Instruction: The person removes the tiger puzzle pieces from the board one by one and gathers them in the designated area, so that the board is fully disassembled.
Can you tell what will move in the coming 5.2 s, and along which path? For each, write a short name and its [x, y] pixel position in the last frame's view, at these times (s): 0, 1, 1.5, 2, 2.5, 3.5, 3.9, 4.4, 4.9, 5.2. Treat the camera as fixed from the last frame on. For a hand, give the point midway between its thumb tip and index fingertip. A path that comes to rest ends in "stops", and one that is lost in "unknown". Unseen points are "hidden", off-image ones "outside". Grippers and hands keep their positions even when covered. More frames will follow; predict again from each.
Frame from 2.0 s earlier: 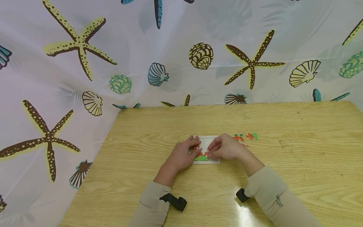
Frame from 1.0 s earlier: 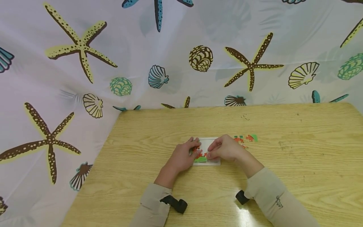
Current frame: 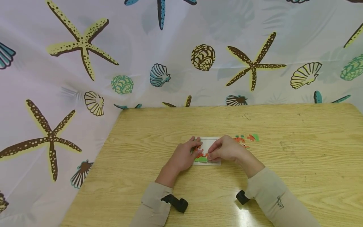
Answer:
green puzzle piece with orange tabs: [202, 159] [207, 157] [211, 156] [215, 151] [221, 147] [235, 140] [236, 141] [239, 140] [243, 141] [247, 142]
right hand: [196, 151] [199, 149] [203, 147] [206, 143] [211, 141] [223, 134] [224, 135] [227, 134] [230, 135] [233, 134]

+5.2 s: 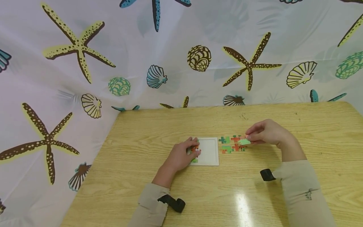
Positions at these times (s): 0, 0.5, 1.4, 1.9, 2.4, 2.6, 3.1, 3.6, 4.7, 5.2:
green puzzle piece with orange tabs: [244, 141] [247, 141] [254, 144] [254, 146] stops
right hand: [230, 134] [234, 134] [239, 137] [240, 140] [240, 141] [240, 141] [240, 141] [240, 142] [236, 139] [227, 135]

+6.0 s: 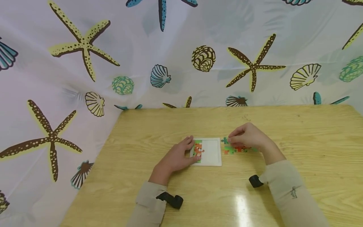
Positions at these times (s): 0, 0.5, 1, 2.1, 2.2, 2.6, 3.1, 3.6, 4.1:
right hand: [214, 137] [204, 138] [193, 141] [189, 141] [188, 141] [188, 142] [187, 139] [188, 137] [189, 136]

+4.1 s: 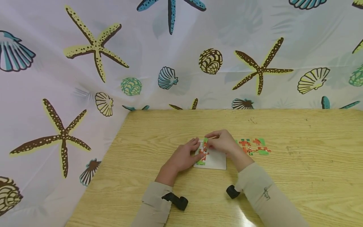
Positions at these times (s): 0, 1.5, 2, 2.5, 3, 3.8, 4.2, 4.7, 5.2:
green and orange corner puzzle piece: [205, 143] [213, 147] [218, 149] [228, 154] [231, 157] [233, 162] stops
right hand: [195, 137] [204, 141] [208, 144] [216, 147] [218, 149] [221, 155] [221, 157] [222, 157] [221, 153]

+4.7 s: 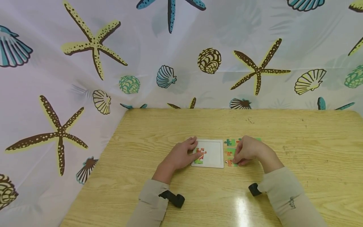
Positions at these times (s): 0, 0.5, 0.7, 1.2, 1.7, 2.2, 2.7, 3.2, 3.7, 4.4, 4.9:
right hand: [220, 156] [219, 152] [215, 152] [202, 146] [198, 146] [193, 146] [192, 147] [191, 148] [191, 147] [190, 144] [192, 145]

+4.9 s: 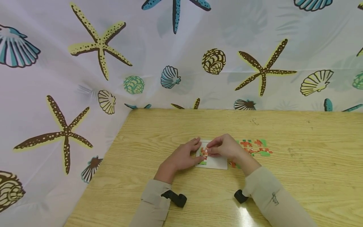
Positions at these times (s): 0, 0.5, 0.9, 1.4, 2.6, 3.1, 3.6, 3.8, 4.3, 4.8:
orange and white puzzle piece: [204, 152] [207, 152] [209, 152] [215, 153] [231, 152] [238, 154] [243, 155] [245, 157] [249, 160] [249, 161]
right hand: [196, 145] [198, 146] [200, 146] [206, 145] [218, 146] [225, 148] [230, 149] [230, 151] [235, 153] [235, 155]

